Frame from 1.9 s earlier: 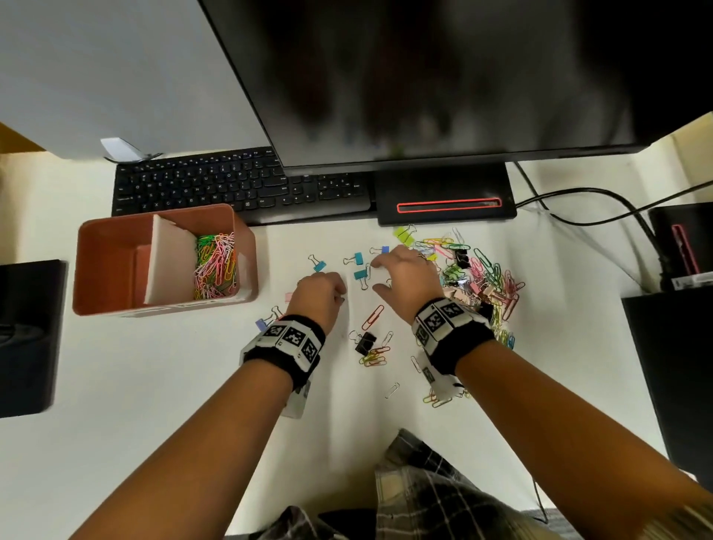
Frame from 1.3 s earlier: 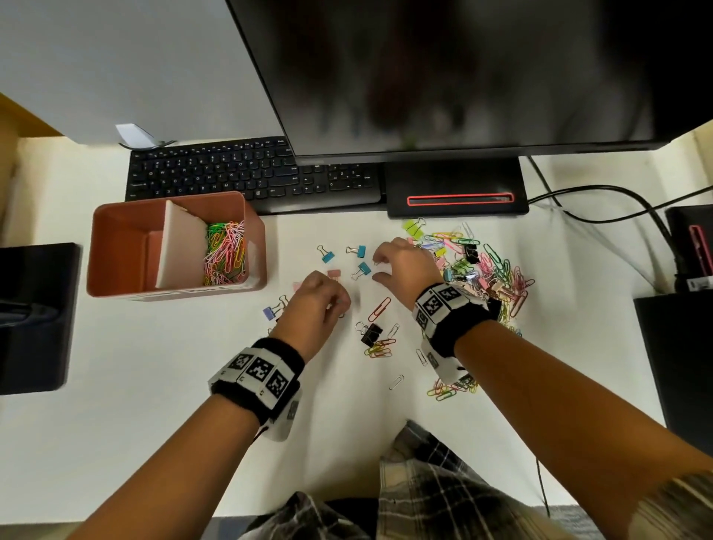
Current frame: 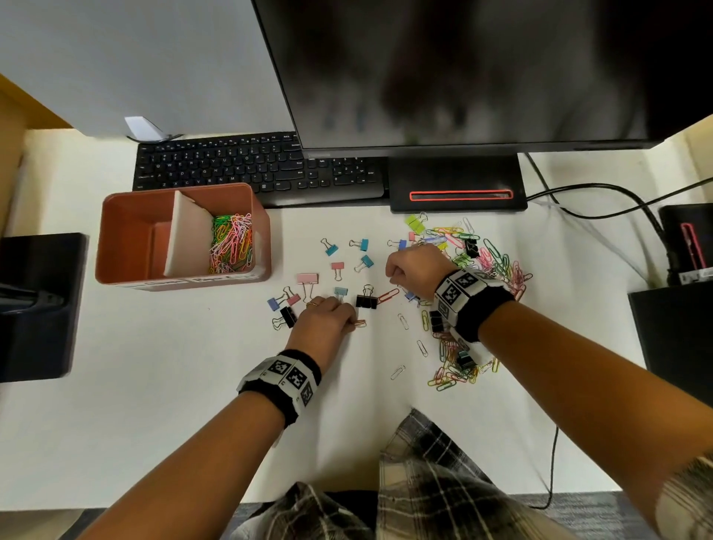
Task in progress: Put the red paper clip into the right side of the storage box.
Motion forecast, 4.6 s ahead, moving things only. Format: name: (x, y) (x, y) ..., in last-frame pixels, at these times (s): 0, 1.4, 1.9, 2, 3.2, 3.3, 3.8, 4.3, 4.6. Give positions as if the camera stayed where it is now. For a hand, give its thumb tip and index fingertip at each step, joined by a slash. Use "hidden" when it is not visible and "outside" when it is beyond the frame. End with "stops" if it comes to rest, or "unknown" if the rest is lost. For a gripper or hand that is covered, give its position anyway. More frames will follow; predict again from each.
red paper clip: (388, 295) (400, 325) (402, 335) (418, 344) (413, 321) (411, 320) (392, 318) (379, 337) (371, 348)
left hand: (348, 332)/(347, 330) (352, 314)/(354, 312) (355, 318)/(357, 316) (363, 323)/(364, 322) (381, 339)/(379, 339) (381, 338)/(382, 338) (362, 327)/(362, 329) (197, 222)/(198, 220) (277, 227)/(281, 217)
right hand: (394, 272)/(391, 273) (404, 329)/(400, 311) (408, 335)/(401, 329) (422, 346)/(412, 330) (422, 322)/(416, 316) (424, 319)/(414, 315) (404, 315)/(398, 315) (205, 233)/(210, 215) (343, 242)/(346, 233)

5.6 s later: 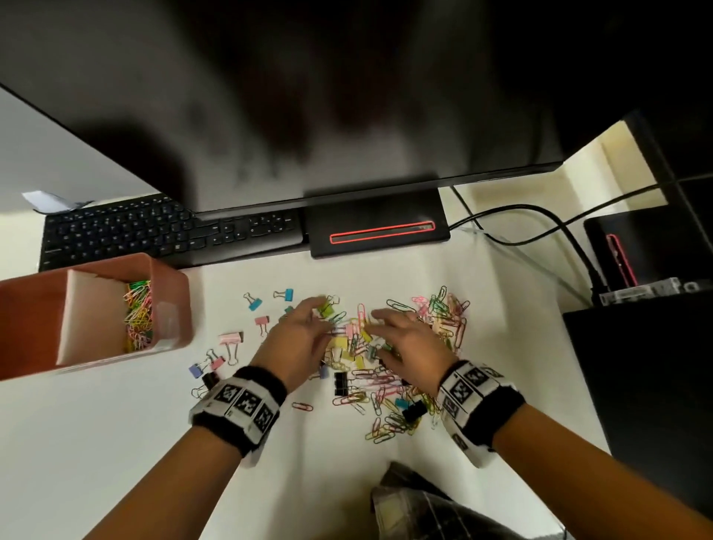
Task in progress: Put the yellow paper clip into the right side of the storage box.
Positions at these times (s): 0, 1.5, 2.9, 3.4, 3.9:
yellow paper clip: hidden (404, 293) (373, 328) (335, 304) (112, 301)
left hand: (328, 336)/(335, 329) (327, 315)/(328, 303) (335, 352)/(353, 329) (272, 306)/(271, 308) (95, 307)/(103, 286)
right hand: (379, 351)/(363, 326) (408, 302)/(403, 289) (387, 326)/(378, 325) (349, 310)/(344, 304) (105, 310)/(116, 277)

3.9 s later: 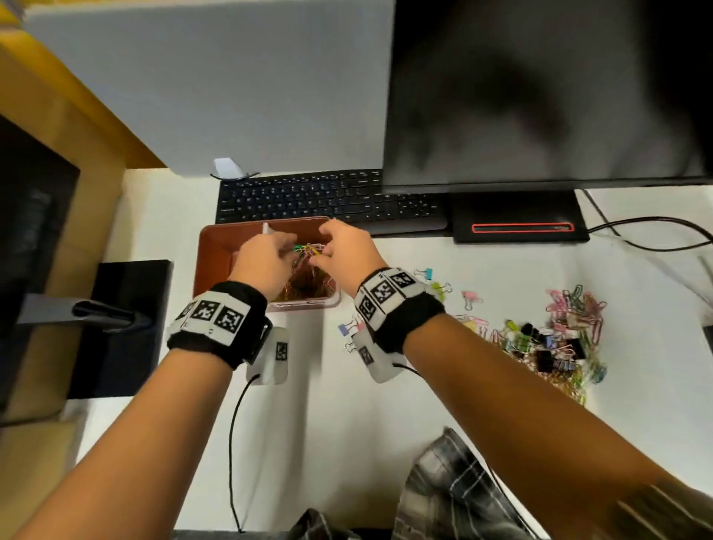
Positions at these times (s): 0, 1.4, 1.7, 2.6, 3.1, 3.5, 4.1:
red paper clip: (440, 376) (440, 376) (440, 376) (446, 376) (439, 360) (478, 384) hidden
left hand: (294, 254)/(294, 239) (444, 297)/(447, 296) (444, 342)/(454, 339) (447, 377)/(450, 368) (436, 361)/(440, 358) (477, 390)/(480, 376) (484, 384)/(489, 357)
right hand: (311, 256)/(316, 231) (494, 317)/(476, 308) (481, 316)/(474, 315) (488, 336)/(478, 331) (487, 335)/(471, 339) (525, 328)/(518, 321) (545, 369)/(515, 342)

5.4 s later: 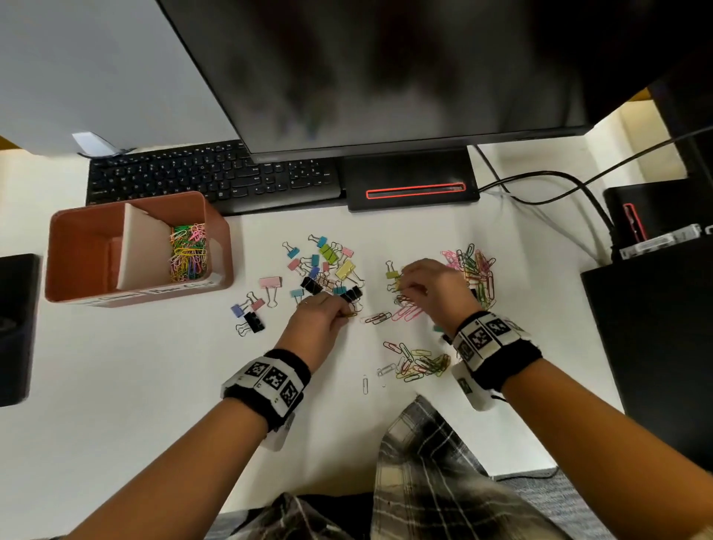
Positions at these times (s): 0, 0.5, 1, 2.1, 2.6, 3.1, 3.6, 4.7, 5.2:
yellow paper clip: (351, 314) (158, 234) hidden hidden hidden hidden hidden hidden hidden
left hand: (341, 318)/(346, 316) (164, 248)/(159, 241) (228, 278)/(234, 263) (356, 369)/(358, 363) (347, 369)/(346, 369) (381, 322)/(381, 323) (377, 319)/(378, 314) (343, 298)/(344, 295) (128, 227)/(136, 231)
right hand: (406, 291)/(404, 294) (212, 228)/(208, 229) (280, 262)/(273, 260) (447, 347)/(428, 325) (434, 342)/(430, 341) (431, 335)/(428, 333) (419, 315)/(415, 307) (382, 297)/(376, 299) (131, 227)/(145, 214)

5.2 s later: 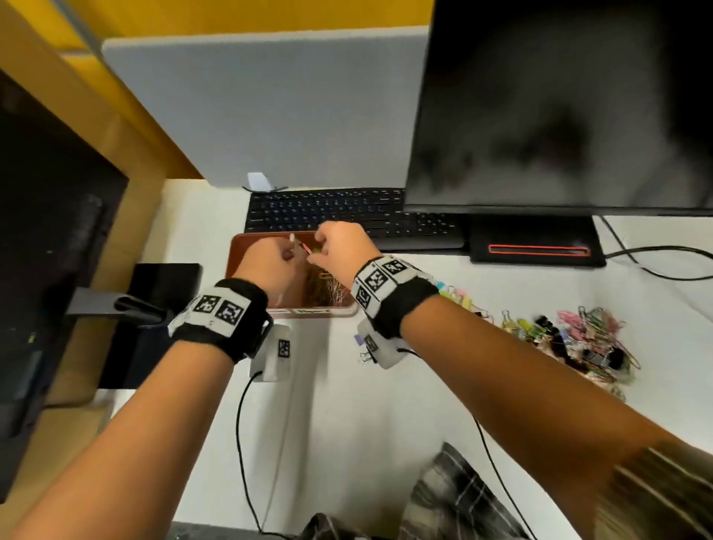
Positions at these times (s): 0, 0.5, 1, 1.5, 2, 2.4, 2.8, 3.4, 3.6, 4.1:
yellow paper clip: hidden hidden (518, 351) (518, 351) (518, 351) (520, 352) (506, 352) (455, 332) (359, 277) hidden
left hand: (302, 255)/(303, 259) (435, 340)/(439, 326) (523, 442)/(525, 382) (503, 389)/(502, 386) (502, 378)/(499, 377) (520, 358)/(523, 345) (508, 350)/(502, 347) (460, 325)/(456, 325) (364, 285)/(359, 284) (324, 272)/(325, 256)
right hand: (309, 256)/(316, 245) (497, 364)/(497, 345) (536, 446)/(529, 384) (533, 393)/(525, 386) (546, 392)/(534, 387) (553, 417)/(546, 415) (542, 400)/(528, 395) (527, 398)/(519, 392) (459, 340)/(451, 335) (338, 267)/(336, 254)

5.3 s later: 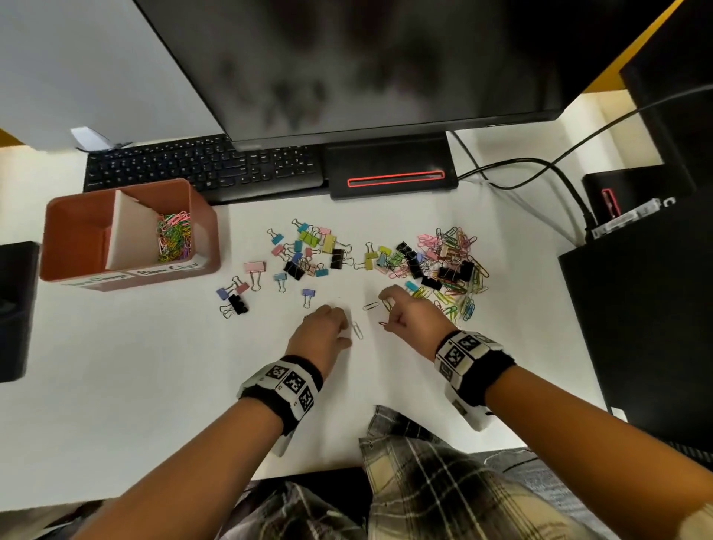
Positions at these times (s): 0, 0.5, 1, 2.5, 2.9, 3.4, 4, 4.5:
yellow paper clip: hidden hidden hidden (391, 305) (395, 305) (375, 299) (379, 301) (383, 304)
left hand: (348, 338)/(344, 328) (357, 343)/(362, 330) (346, 339)/(345, 329) (374, 306)/(375, 304) (392, 313)/(392, 299) (375, 301)/(374, 293) (378, 311)/(379, 294) (377, 306)/(374, 300)
right hand: (387, 327)/(380, 300) (381, 306)/(377, 288) (401, 303)/(394, 296) (428, 310)/(424, 306) (424, 314)/(424, 312) (409, 303)/(402, 293) (420, 308)/(413, 301) (400, 310)/(400, 308)

